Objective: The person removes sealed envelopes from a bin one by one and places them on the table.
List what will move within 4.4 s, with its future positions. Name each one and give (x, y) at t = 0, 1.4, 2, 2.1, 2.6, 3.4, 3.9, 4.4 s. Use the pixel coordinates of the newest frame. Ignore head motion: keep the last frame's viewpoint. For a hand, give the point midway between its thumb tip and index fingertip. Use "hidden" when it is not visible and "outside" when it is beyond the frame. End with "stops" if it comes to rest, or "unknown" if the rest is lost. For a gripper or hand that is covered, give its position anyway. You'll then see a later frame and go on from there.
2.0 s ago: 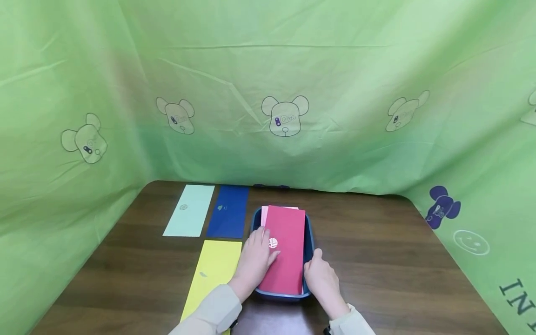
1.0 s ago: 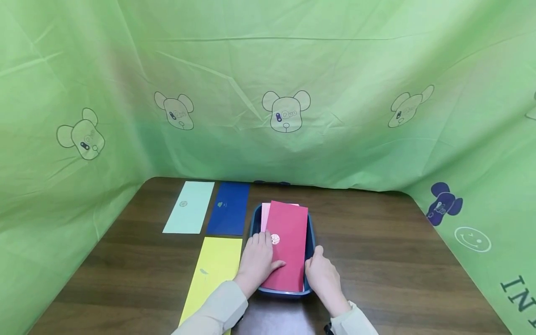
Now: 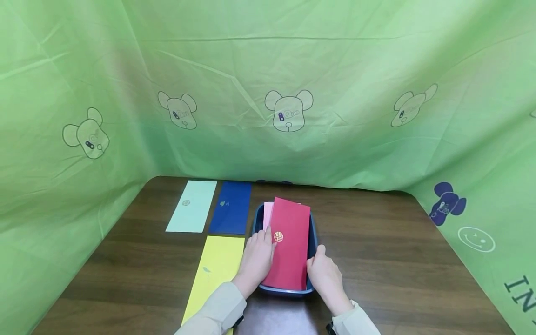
red envelope with gold emblem: (288, 242) (288, 242) (285, 241) (285, 241) (283, 237) (270, 221) (237, 220) (202, 236)
left hand: (279, 238) (280, 237) (276, 233) (276, 233) (273, 231) (255, 217) (219, 217) (179, 231)

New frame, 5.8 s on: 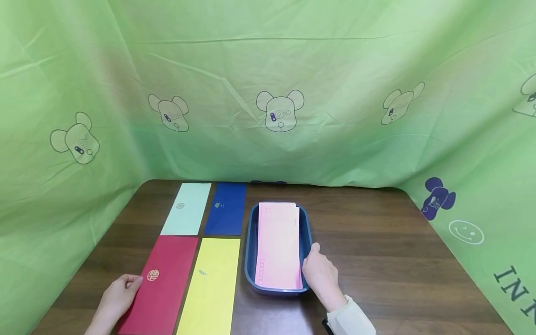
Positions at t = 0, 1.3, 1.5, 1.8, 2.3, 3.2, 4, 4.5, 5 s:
left hand: (141, 281) (146, 286) (145, 286) (145, 287) (153, 272) (248, 245) (254, 249) stops
right hand: (317, 258) (317, 259) (317, 259) (317, 259) (317, 258) (317, 259) (317, 259) (316, 252) (301, 247)

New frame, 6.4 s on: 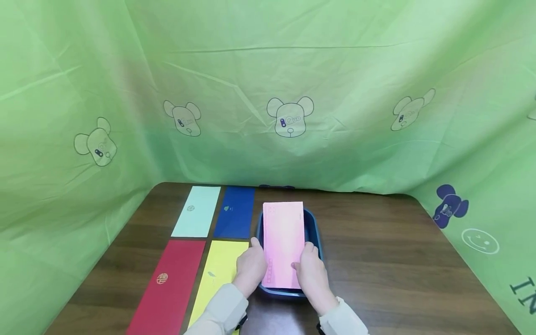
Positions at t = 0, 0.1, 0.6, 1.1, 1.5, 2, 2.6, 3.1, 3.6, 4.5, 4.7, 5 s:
pink envelope: (283, 244) (283, 242) (280, 244) (281, 238) (287, 236) (305, 208) (340, 211) (338, 219) (336, 219) stops
right hand: (304, 258) (304, 259) (302, 261) (302, 249) (312, 246) (333, 230) (365, 229) (363, 236) (357, 239) stops

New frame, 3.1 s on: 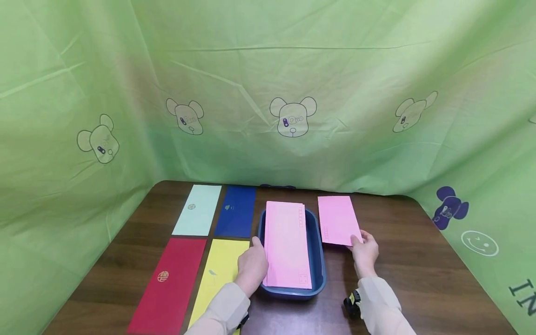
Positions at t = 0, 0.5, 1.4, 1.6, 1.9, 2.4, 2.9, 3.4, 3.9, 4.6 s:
right hand: (364, 236) (358, 239) (356, 240) (354, 239) stops

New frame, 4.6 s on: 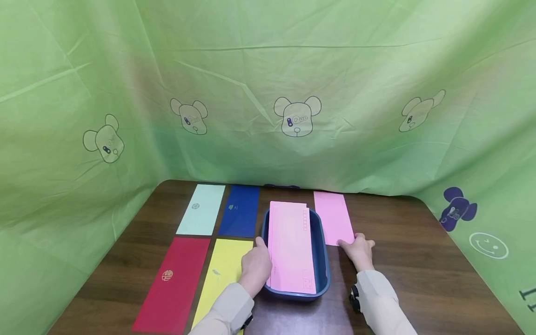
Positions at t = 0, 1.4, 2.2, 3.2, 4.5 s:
pink envelope: (291, 246) (291, 246) (290, 246) (288, 244) (302, 231)
right hand: (356, 241) (313, 239) (309, 250) (307, 247) (321, 233)

